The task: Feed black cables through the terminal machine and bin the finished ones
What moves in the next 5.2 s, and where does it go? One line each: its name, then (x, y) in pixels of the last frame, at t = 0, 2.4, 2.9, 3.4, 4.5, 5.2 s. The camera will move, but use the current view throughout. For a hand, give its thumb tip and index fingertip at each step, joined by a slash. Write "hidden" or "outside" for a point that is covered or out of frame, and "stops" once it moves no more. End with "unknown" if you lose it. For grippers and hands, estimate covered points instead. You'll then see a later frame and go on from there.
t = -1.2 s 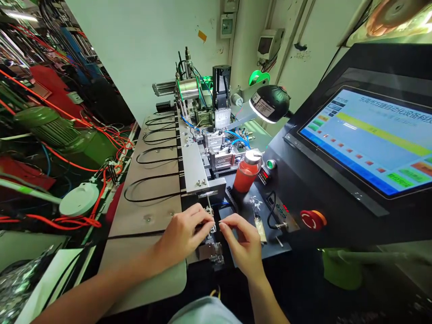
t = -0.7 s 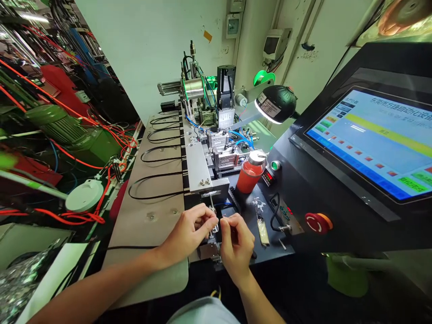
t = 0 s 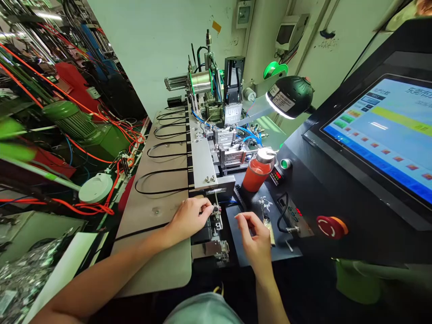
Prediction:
black cable: (128, 235) hidden hidden (135, 217) (130, 217) (131, 215)
right hand: (240, 216)/(236, 223) (253, 227)/(243, 225) (251, 231)/(243, 233) (229, 223)/(225, 223) (240, 215)/(238, 221) (231, 207)/(230, 219)

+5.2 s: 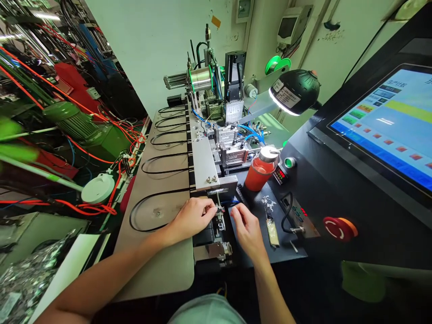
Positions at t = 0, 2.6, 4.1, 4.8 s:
black cable: (131, 218) (135, 191) stops
left hand: (215, 208)/(214, 218) (130, 201)/(135, 202) (213, 207)/(214, 215) (216, 207)/(216, 215)
right hand: (233, 208)/(232, 220) (241, 236)/(240, 223) (242, 216)/(239, 225) (224, 204)/(227, 216)

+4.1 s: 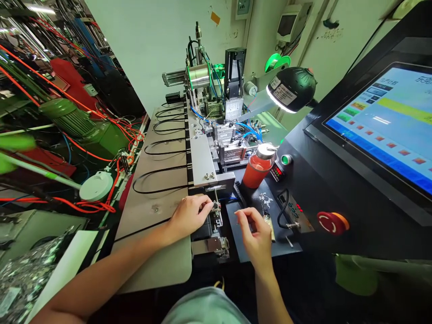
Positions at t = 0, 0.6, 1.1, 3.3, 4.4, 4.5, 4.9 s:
black cable: (128, 235) (127, 234) (127, 233) (138, 198) (136, 226) (136, 226) (127, 216)
left hand: (211, 203)/(211, 211) (214, 203)/(213, 211) (211, 211)/(217, 209) (158, 189)/(170, 191) (226, 218)/(225, 229) (224, 216)/(223, 226) (210, 204)/(209, 214)
right hand: (239, 211)/(236, 220) (221, 200)/(225, 212) (222, 200)/(224, 213) (245, 222)/(237, 221) (234, 219)/(229, 224) (234, 217)/(229, 223) (242, 210)/(238, 216)

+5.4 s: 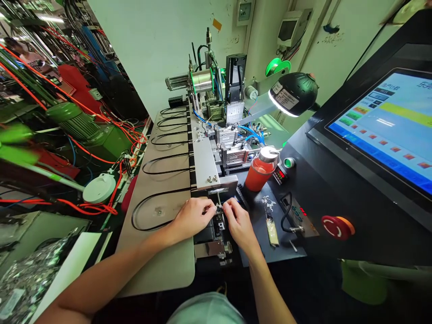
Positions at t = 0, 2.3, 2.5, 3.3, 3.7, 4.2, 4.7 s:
black cable: (132, 217) (137, 191) stops
black cable: hidden hidden hidden (138, 215) (129, 247) (132, 240) (130, 239)
left hand: (214, 207)/(214, 216) (91, 222)/(90, 225) (125, 186)/(128, 189) (222, 227)/(220, 234) (228, 214)/(227, 225) (214, 206)/(215, 216) (216, 206)/(216, 215)

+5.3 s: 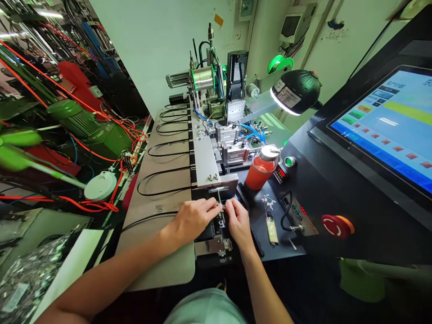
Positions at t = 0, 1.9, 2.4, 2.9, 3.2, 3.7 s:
black cable: (132, 224) hidden (131, 216) (141, 228) (131, 222) (131, 219)
right hand: (228, 201)/(227, 213) (251, 223)/(247, 240) (231, 223)/(230, 231) (235, 221)/(230, 227) (244, 215)/(240, 221) (239, 212)/(236, 219)

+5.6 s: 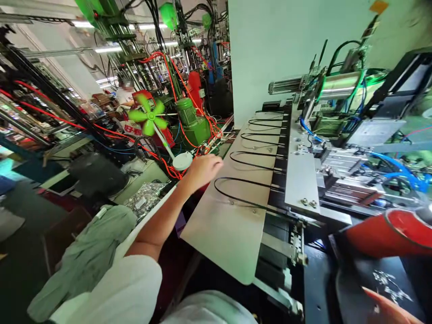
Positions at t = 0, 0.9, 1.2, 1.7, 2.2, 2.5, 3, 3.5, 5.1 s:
black cable: hidden hidden (220, 200) (226, 204) (227, 196) (222, 208) (217, 202) (218, 200) (242, 196)
left hand: (220, 166)/(221, 168) (186, 180)/(185, 180) (302, 226)/(294, 231) (320, 252)/(307, 262) (315, 253)/(308, 256) (325, 250)/(316, 256) (299, 228)/(294, 237) (300, 228)/(295, 238) (266, 201)/(257, 207)

